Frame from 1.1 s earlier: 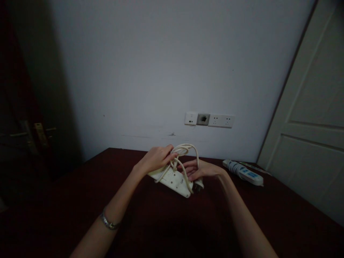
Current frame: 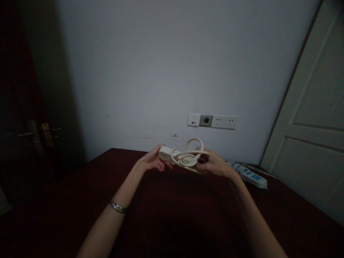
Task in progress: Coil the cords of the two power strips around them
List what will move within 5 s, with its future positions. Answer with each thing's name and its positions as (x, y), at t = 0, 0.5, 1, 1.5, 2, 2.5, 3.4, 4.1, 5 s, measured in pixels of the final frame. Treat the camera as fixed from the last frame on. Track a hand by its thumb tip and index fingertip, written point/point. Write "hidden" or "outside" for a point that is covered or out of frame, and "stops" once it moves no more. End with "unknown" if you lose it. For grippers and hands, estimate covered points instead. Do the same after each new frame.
white power strip with cream cord: (180, 157) (169, 145) (167, 138) (182, 149) (183, 147) (163, 129) (178, 151) (179, 152) (178, 148)
left hand: (165, 146)/(173, 162) (158, 146)/(164, 144) (157, 147)/(158, 136) (166, 154)/(170, 140) (168, 151)/(170, 139) (149, 138)/(153, 130) (161, 151)/(166, 141) (164, 153)/(169, 140) (166, 151)/(168, 139)
right hand: (196, 166)/(188, 159) (208, 153)/(208, 152) (213, 156)/(214, 159) (202, 163)/(203, 167) (186, 168)/(188, 172) (202, 169)/(202, 173) (200, 148)/(198, 147) (198, 140)/(196, 142) (209, 140)/(210, 146)

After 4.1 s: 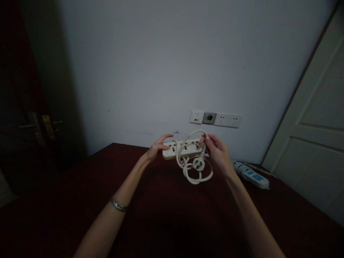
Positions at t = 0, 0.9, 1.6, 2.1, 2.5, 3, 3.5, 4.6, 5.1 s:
left hand: (168, 149)/(173, 136) (170, 148)/(172, 135) (174, 151)/(169, 129) (178, 153)/(171, 127) (179, 152)/(173, 125) (185, 157)/(184, 133) (186, 157)/(182, 139) (182, 151)/(185, 144) (184, 150)/(185, 142)
right hand: (204, 137)/(201, 139) (215, 138)/(215, 143) (207, 141)/(208, 141) (197, 142)/(203, 142) (193, 145)/(201, 145) (189, 149)/(199, 145) (192, 150)/(191, 150) (191, 149)/(193, 145) (192, 149)/(193, 144)

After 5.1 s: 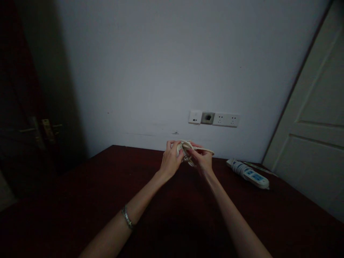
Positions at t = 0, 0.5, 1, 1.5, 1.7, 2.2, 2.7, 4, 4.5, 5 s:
white power strip with cream cord: (183, 152) (183, 153) (182, 154) (180, 154) (179, 154) (179, 155) (179, 156) (156, 135) (170, 162) (168, 138)
left hand: (181, 150)/(182, 143) (179, 150)/(183, 144) (176, 151)/(180, 139) (175, 149)/(175, 138) (174, 147)/(173, 138) (175, 148)/(177, 143) (175, 150)/(178, 145) (145, 139)/(146, 138) (161, 145)/(162, 144) unknown
right hand: (189, 149)/(191, 144) (189, 150)/(190, 145) (190, 154)/(189, 148) (188, 152)/(188, 149) (187, 151)/(186, 150) unknown

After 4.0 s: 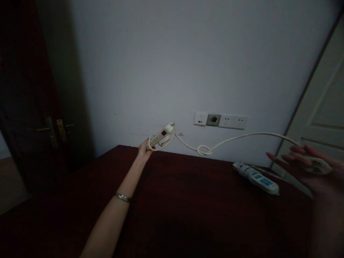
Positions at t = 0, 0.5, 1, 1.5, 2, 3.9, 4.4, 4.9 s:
white power strip with cream cord: (162, 136) (176, 163) (174, 139) (177, 143) (184, 143) (164, 156) (174, 168) (172, 149)
left hand: (151, 140)/(152, 138) (167, 145)/(168, 145) unknown

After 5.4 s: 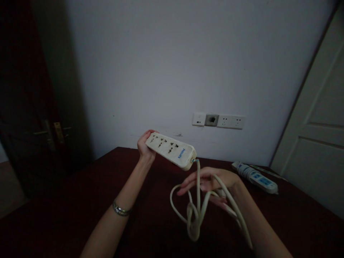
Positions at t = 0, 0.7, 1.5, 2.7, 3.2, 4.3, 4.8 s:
white power strip with cream cord: (171, 150) (154, 147) (171, 160) (172, 175) (172, 176) (171, 179) (170, 181)
left hand: (150, 133)/(153, 133) (137, 133)/(139, 132) (161, 149)/(162, 150) (164, 160)/(164, 160) (162, 161)/(162, 161) unknown
right hand: (201, 186)/(185, 187) (200, 177)/(200, 183) (223, 176)/(211, 165) (211, 192)/(199, 184) (211, 193)/(199, 185) (217, 188)/(221, 197) (222, 145)/(221, 152)

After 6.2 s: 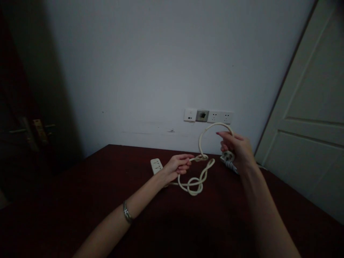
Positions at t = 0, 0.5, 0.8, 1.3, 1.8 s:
left hand: (189, 163)/(192, 158) (173, 152)/(170, 147) (173, 153)/(169, 149) (175, 156)/(174, 153) (181, 185)/(181, 183)
right hand: (220, 134)/(218, 135) (178, 171)/(174, 167) (178, 171)/(175, 164) (181, 174)/(180, 167) (183, 176)/(181, 168)

